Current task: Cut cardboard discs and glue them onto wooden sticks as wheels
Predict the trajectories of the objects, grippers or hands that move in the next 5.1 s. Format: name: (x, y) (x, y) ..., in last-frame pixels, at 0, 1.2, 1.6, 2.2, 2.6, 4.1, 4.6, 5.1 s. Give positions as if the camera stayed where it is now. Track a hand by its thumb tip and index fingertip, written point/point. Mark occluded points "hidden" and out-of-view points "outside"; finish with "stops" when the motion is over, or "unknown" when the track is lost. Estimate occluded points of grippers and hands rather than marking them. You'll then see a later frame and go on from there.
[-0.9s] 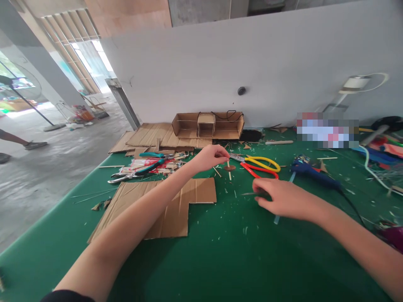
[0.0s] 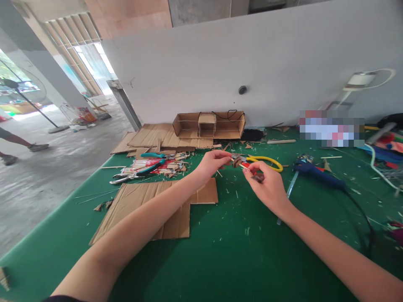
wooden stick with cardboard disc: (236, 161) (241, 170) (242, 171) (242, 173) (243, 171) (241, 167) (233, 162) (233, 165)
slim metal utility knife: (258, 176) (257, 173) (258, 174) (257, 172) (260, 168) (260, 167) (261, 162) (257, 166)
left hand: (231, 159)/(232, 157) (235, 169)/(235, 167) (235, 170)/(237, 171) (235, 173)/(238, 175) (234, 172)/(238, 173) (233, 167)/(233, 167) (230, 162)/(228, 162) (231, 163)/(230, 163)
right hand: (244, 171)/(248, 173) (246, 173)/(254, 179) (247, 173)/(254, 181) (246, 175)/(250, 180) (246, 172)/(246, 174) (248, 171)/(245, 170) (254, 164)/(250, 169) (245, 172)/(245, 168)

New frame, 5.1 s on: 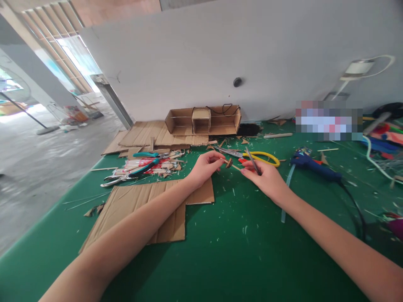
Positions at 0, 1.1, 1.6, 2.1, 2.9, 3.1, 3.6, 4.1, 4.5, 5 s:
wooden stick with cardboard disc: (229, 163) (233, 169) (235, 171) (235, 170) (235, 172) (235, 173) (236, 171) (236, 173) (235, 169) (229, 165)
slim metal utility knife: (254, 163) (246, 166) (245, 167) (249, 166) (247, 169) (246, 170) (247, 168) (245, 169) (245, 170) (257, 156)
left hand: (226, 160)/(225, 160) (230, 169)/(232, 171) (229, 172)/(232, 171) (228, 171)/(231, 173) (228, 174)/(234, 176) (228, 175)/(234, 177) (230, 171)/(233, 171) (230, 172)/(234, 176) (230, 169)/(231, 171) (224, 161)/(226, 158)
right hand: (242, 169)/(242, 165) (240, 173)/(239, 173) (243, 174)/(241, 173) (245, 174)/(243, 172) (244, 174)/(242, 178) (244, 174)/(243, 179) (244, 173)/(242, 175) (242, 174)/(240, 178) (244, 173)/(241, 171) (252, 163)/(247, 164)

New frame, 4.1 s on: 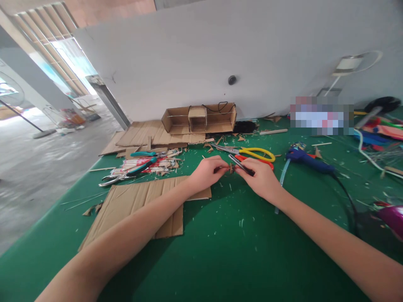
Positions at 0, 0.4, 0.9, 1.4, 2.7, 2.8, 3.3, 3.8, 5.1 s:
wooden stick with cardboard disc: (231, 169) (230, 165) (224, 161) (222, 161) (232, 160) (233, 160) (231, 165) (232, 165) (217, 152)
slim metal utility knife: (241, 164) (240, 165) (251, 152) (243, 170) (244, 171) (244, 173) (237, 184) (239, 184) (239, 169)
left hand: (226, 168)/(230, 172) (226, 165)/(227, 166) (220, 157)/(222, 155) (218, 155)/(219, 154) (225, 155)/(225, 155) (229, 160)/(228, 158) (228, 165)/(231, 167) (227, 165)/(229, 168) (212, 151)/(214, 147)
right hand: (237, 169)/(236, 174) (239, 168)/(236, 166) (247, 158)/(243, 160) (250, 172)/(242, 172) (240, 165)/(236, 164) (240, 164)/(236, 164) (240, 168)/(235, 167) (240, 169)/(234, 168) (246, 172)/(239, 172)

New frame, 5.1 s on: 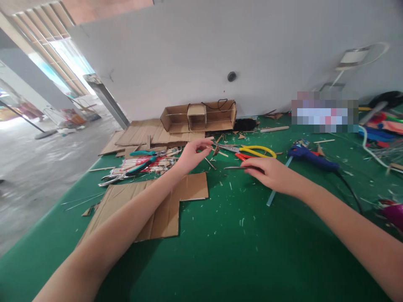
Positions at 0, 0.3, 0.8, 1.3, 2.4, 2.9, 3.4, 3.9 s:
wooden stick with cardboard disc: (217, 150) (215, 154) (220, 159) stops
slim metal utility knife: (239, 168) (237, 173) (238, 172) (236, 172) (231, 171) stops
left hand: (211, 150)/(213, 145) (212, 150)/(211, 148) (218, 155)/(218, 153) (222, 156)/(224, 155) stops
right hand: (246, 171)/(239, 170) (244, 177)/(234, 175) (243, 173)/(240, 173) (245, 172)/(240, 173) (235, 174)/(237, 175) (237, 171)/(239, 171) (238, 173)/(238, 174) (241, 173)/(238, 174)

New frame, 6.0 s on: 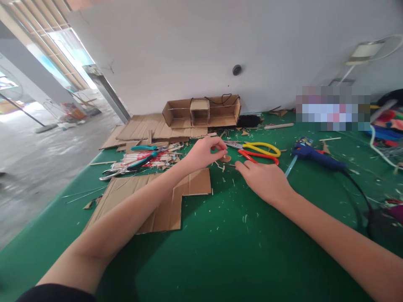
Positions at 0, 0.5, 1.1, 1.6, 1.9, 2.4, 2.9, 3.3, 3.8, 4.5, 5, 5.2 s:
right hand: (251, 171)/(243, 168) (250, 171)/(242, 170) (246, 173)/(240, 172) (250, 172)/(241, 169) (250, 173)/(242, 171) (249, 174)/(240, 173) (249, 174)/(240, 173) (253, 172)/(243, 169) (249, 176)/(240, 173) (244, 169)/(241, 170) (242, 166)/(245, 169) (240, 165)/(244, 168)

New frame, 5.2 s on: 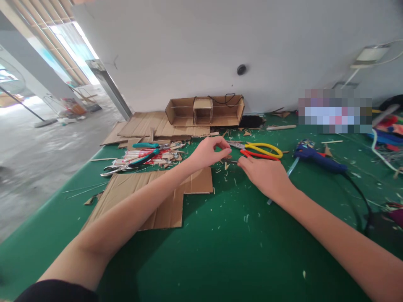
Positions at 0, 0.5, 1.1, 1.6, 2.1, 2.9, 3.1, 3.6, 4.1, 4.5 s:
slim metal utility knife: (236, 162) (233, 168) (233, 164) (234, 163) (232, 169) (235, 166) (237, 163) (234, 168) stops
right hand: (242, 165)/(246, 168) (242, 171)/(242, 172) (244, 170)/(241, 170) (249, 169)/(244, 169) (245, 173)/(242, 173) (243, 170)/(244, 170) (244, 166)/(245, 167) (240, 170)/(245, 171) stops

